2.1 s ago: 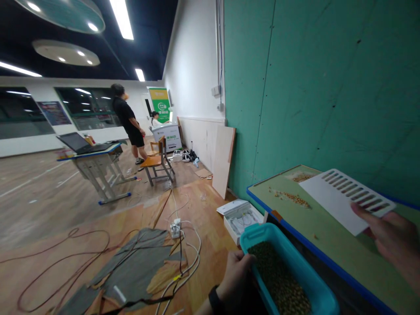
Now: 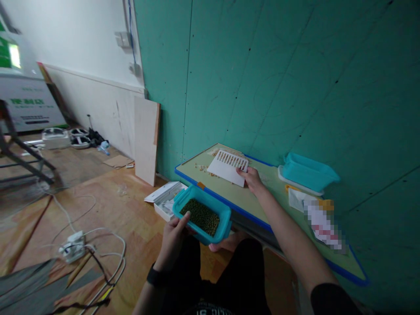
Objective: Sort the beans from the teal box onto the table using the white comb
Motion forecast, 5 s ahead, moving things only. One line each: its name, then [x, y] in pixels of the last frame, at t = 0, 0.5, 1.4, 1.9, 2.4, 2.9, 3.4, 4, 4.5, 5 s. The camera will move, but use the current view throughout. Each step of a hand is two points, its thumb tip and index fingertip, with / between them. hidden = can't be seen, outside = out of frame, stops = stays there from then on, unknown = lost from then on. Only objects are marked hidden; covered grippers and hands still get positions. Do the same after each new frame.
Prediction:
teal box of beans: [201, 214] [201, 213] [201, 214] [202, 213] [196, 209] stops
white slotted comb: [228, 167] [226, 169] [231, 176] [237, 188] [227, 171] [225, 171] [221, 168] [210, 165] [213, 167] [216, 173]
left hand: [191, 214]/[188, 227] [189, 212]/[187, 225] [190, 211]/[186, 224] [190, 208]/[188, 222] [186, 203]/[183, 214] [187, 200]/[184, 210] [186, 203]/[184, 213] [181, 200]/[179, 209] stops
right hand: [235, 169]/[237, 169] [234, 170]/[235, 169] [238, 180]/[240, 179] [244, 194]/[245, 194] [233, 177]/[236, 176] [231, 178]/[232, 178] [226, 174]/[227, 173] [217, 170]/[218, 169] [219, 173]/[220, 171] [222, 179]/[224, 179]

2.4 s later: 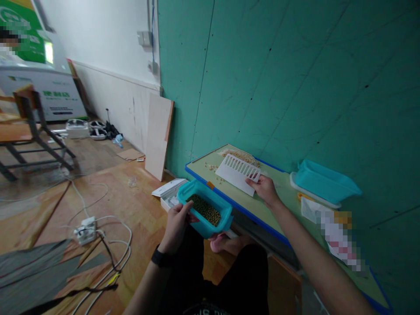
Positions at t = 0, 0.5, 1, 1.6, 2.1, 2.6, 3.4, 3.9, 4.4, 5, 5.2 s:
teal box of beans: [205, 208] [206, 206] [205, 208] [202, 207] [203, 207] [203, 206] [193, 198] [197, 201] [213, 211] stops
white slotted comb: [238, 173] [236, 173] [232, 169] [220, 166] [223, 168] [226, 174] [211, 166] [232, 164] [249, 167] [242, 169] [242, 169]
left hand: [196, 201]/[191, 211] [197, 198]/[193, 208] [196, 201]/[193, 211] [191, 198]/[188, 206] [191, 197]/[188, 206] [193, 197]/[191, 206] [183, 189]/[178, 197] [187, 190]/[181, 199] [203, 206]/[198, 217] stops
right hand: [244, 180]/[246, 179] [242, 181]/[243, 181] [237, 176]/[238, 175] [228, 172]/[228, 170] [229, 174]/[231, 172] [233, 181]/[234, 181] [218, 172]/[218, 172] [239, 172]/[241, 173] [253, 170]/[255, 171] [247, 171]/[249, 172] [247, 172]/[249, 173]

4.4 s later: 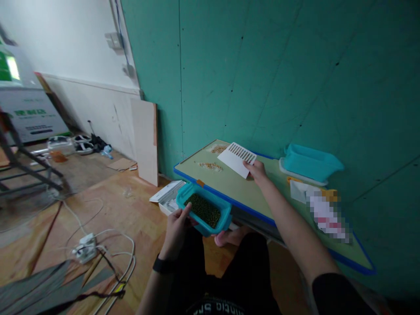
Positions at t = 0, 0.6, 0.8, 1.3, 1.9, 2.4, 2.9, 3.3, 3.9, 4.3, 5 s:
white slotted comb: [237, 159] [231, 162] [230, 162] [228, 162] [226, 163] [226, 162] [225, 162] [224, 163] [224, 163] [224, 163] [221, 165]
right hand: [241, 161]/[243, 162] [235, 164]/[238, 164] [235, 164]/[238, 165] [234, 164]/[236, 164] [233, 165]/[235, 165] [233, 164]/[235, 164] [231, 165]/[234, 165] stops

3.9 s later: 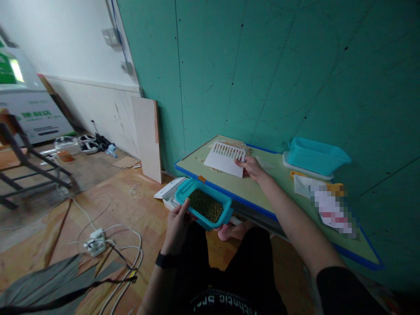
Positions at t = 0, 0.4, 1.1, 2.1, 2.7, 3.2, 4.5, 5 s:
white slotted comb: [225, 158] [225, 158] [223, 161] [221, 162] [221, 161] [220, 162] [223, 165] [244, 174]
right hand: [233, 162]/[235, 161] [232, 162]/[235, 161] [231, 163]/[233, 162] [228, 165]/[231, 164] [229, 164]/[232, 163] [229, 164]/[231, 164] [230, 169]/[233, 168] [252, 180]/[255, 183]

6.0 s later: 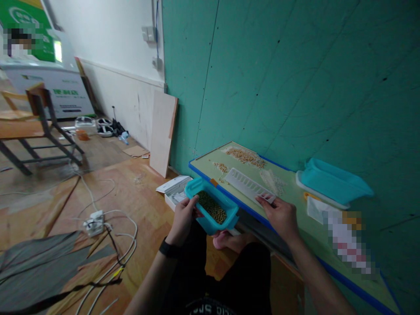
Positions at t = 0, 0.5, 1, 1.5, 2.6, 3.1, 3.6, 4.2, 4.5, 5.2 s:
white slotted comb: [249, 186] [238, 185] [241, 160] [237, 164] [230, 167] [229, 166] [225, 165] [228, 167] [233, 166] [238, 172]
right hand: [257, 197]/[257, 199] [245, 194]/[245, 197] [247, 165]/[249, 168] [243, 168]/[246, 169] [237, 171]/[239, 171] [235, 170]/[238, 171] [231, 169]/[234, 170] [233, 170]/[236, 172] [240, 171]/[243, 172] [247, 175]/[249, 177]

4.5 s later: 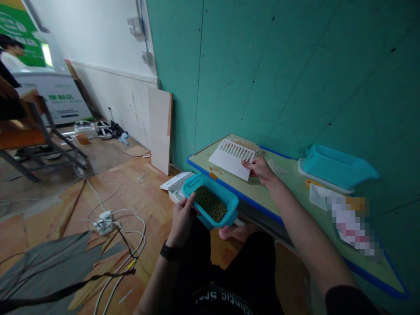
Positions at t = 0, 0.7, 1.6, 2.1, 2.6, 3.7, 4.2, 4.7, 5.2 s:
white slotted comb: [232, 158] [237, 164] [238, 164] [239, 163] [237, 165] [235, 166] [236, 166] [235, 167] [230, 169]
right hand: [239, 163]/[242, 164] [246, 167]/[249, 168] [247, 167]/[249, 168] [247, 167]/[250, 167] [246, 168]/[248, 168] [244, 168]/[247, 169] [245, 169]/[247, 170] [245, 171]/[248, 172] [244, 177]/[241, 174]

